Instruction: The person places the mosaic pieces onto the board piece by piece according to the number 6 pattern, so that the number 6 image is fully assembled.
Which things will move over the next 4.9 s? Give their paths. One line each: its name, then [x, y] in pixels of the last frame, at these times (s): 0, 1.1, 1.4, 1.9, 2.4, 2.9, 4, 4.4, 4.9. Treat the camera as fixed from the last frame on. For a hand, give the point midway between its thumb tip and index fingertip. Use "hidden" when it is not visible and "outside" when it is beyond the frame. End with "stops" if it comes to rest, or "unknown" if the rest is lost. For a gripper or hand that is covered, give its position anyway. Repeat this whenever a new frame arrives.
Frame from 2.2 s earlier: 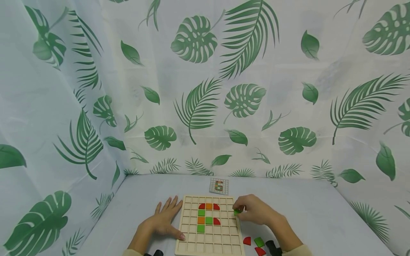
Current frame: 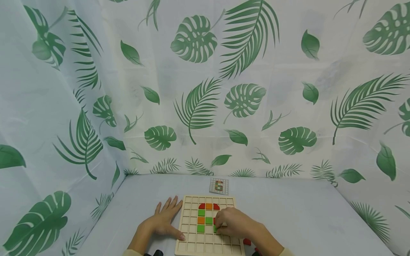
red quarter-circle tile: [247, 242] [247, 242] [247, 242] [247, 242] [247, 242] [247, 242] [247, 235] [244, 229] [232, 216]
right hand: [222, 231] [224, 232] [227, 221] [240, 214] [244, 224] [251, 235] [253, 236] [249, 228] [237, 216]

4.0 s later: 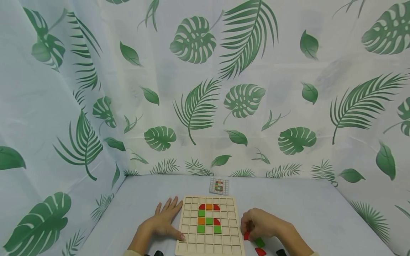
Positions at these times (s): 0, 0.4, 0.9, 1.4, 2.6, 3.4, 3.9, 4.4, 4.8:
red quarter-circle tile: [247, 235] [244, 229] [232, 216] [216, 212] [202, 228] [201, 237] stops
right hand: [253, 236] [249, 228] [237, 216] [220, 210] [206, 226] [204, 233] [205, 234] [205, 237] [205, 239]

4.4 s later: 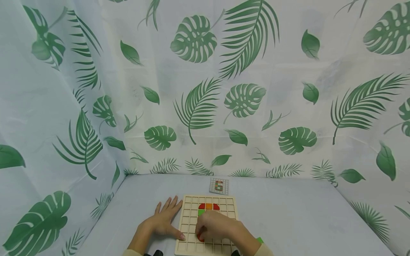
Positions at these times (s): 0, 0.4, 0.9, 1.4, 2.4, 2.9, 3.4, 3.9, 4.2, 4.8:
green square tile: [260, 240] [260, 240] [260, 240] [260, 240] [260, 240] [259, 243] [256, 237] [254, 228] [253, 225] [250, 224]
right hand: [204, 237] [205, 239] [207, 230] [223, 211] [259, 225] [263, 237] [261, 236] [259, 228] [258, 226] [255, 224]

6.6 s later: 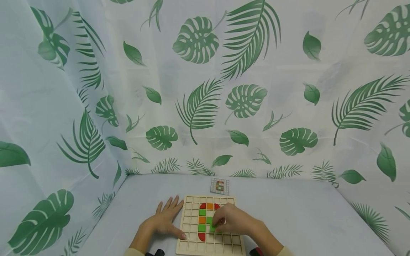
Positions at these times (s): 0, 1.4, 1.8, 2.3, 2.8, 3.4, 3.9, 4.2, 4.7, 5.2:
green square tile: [213, 228] [209, 238] stops
red quarter-circle tile: [259, 251] [259, 251] [259, 251] [259, 251] [259, 251] [260, 251] [254, 248] [252, 245] [243, 230] [220, 231]
right hand: [220, 229] [215, 240] [220, 231] [234, 219] [246, 226] [264, 247] [261, 247] [258, 248] [248, 231] [227, 231]

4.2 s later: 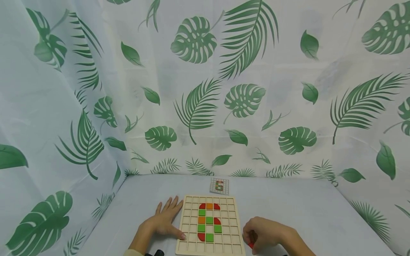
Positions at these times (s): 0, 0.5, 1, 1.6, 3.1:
red quarter-circle tile: [252, 245] [243, 229] [219, 231] [218, 237] [218, 238]
right hand: [258, 247] [247, 231] [226, 231] [226, 235] unknown

